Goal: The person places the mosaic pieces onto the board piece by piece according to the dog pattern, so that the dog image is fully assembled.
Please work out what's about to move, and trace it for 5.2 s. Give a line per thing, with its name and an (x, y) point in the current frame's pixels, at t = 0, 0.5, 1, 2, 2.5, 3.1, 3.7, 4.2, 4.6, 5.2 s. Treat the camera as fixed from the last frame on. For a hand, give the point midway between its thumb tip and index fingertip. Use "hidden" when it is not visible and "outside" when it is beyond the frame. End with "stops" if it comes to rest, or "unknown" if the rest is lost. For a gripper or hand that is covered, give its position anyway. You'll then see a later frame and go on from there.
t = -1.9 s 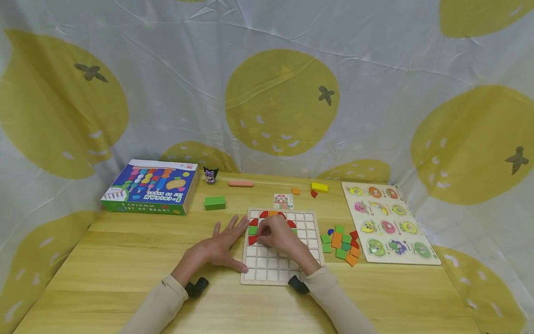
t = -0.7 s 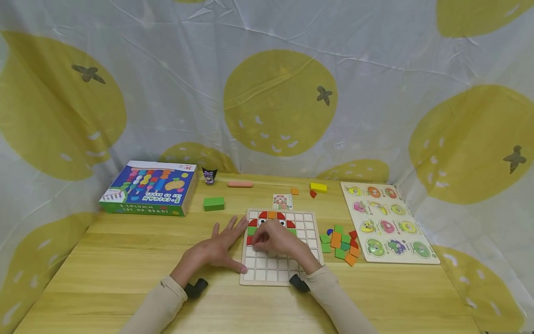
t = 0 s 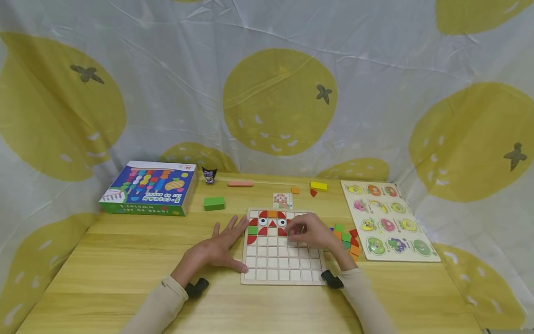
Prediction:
red quarter-circle tile: (314, 193) (314, 193) (313, 193) (315, 206) (319, 212) (313, 213) (276, 232) (264, 240) stops
right hand: (281, 237) (319, 219) (307, 201) (310, 209) (314, 215) (308, 215) (272, 231) (258, 239) (259, 243) (257, 243)

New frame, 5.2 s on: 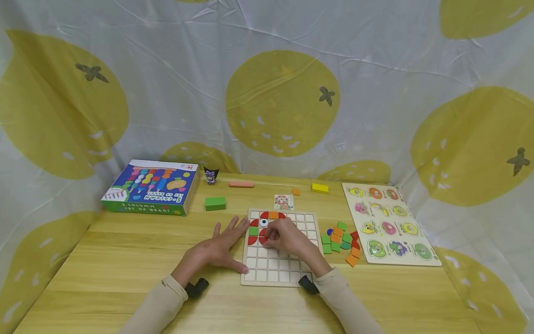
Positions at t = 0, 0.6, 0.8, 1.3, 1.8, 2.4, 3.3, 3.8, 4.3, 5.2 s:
orange square tile: (338, 232) (338, 232) (338, 232) (338, 232) (338, 232) (336, 237) (327, 236) (282, 242) (273, 241) (274, 241)
right hand: (258, 244) (259, 244) (261, 243) (298, 239) (326, 232) (329, 239) (319, 233) (277, 240) (268, 239) (268, 241)

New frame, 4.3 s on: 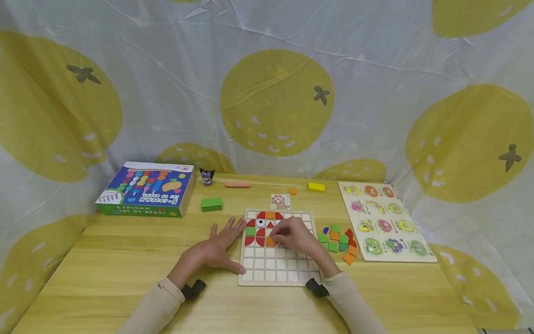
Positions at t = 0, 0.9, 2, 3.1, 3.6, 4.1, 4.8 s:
red quarter-circle tile: (350, 233) (350, 233) hidden (351, 233) (350, 232) (348, 234) (306, 230)
right hand: (265, 239) (265, 241) (309, 227) (346, 234) (344, 233) (344, 235) (301, 230)

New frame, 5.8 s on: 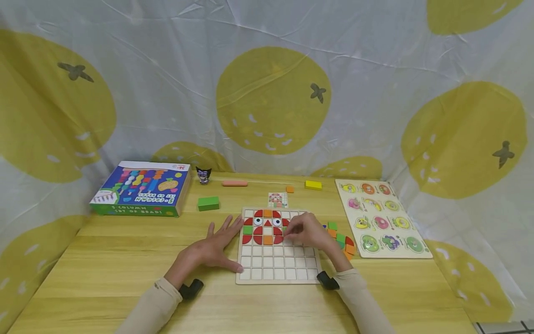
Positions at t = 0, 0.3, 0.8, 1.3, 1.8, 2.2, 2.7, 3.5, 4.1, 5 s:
red quarter-circle tile: (350, 241) (350, 241) (350, 241) (350, 241) (350, 241) (350, 241) (350, 241) (350, 241) (348, 243) (306, 235)
right hand: (278, 239) (277, 242) (274, 239) (272, 241) (273, 237) (254, 238) (250, 237) (326, 231) (342, 244) (301, 235)

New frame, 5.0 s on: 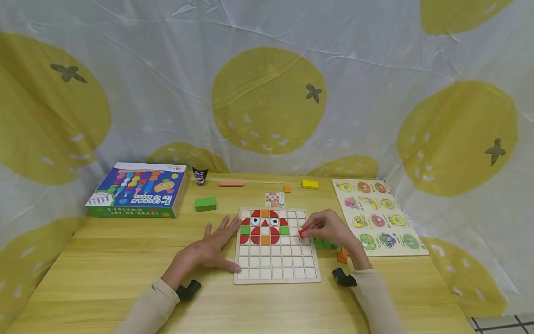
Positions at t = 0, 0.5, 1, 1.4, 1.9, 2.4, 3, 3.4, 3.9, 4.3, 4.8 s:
red quarter-circle tile: (303, 234) (286, 238) (285, 239) (285, 239) (285, 238) (285, 239) (279, 240) (279, 241) (281, 242) stops
right hand: (298, 234) (281, 239) (283, 237) (281, 232) (280, 235) (278, 242) (280, 243) (273, 243) (276, 244) stops

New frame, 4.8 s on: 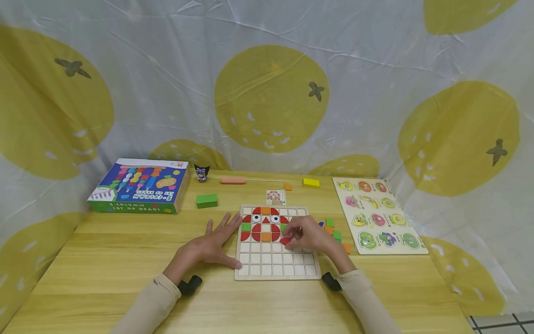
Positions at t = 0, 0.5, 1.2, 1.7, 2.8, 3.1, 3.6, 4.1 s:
right hand: (279, 244) (282, 243) (280, 239) (282, 241) (278, 240) (278, 240) (281, 238) (290, 234)

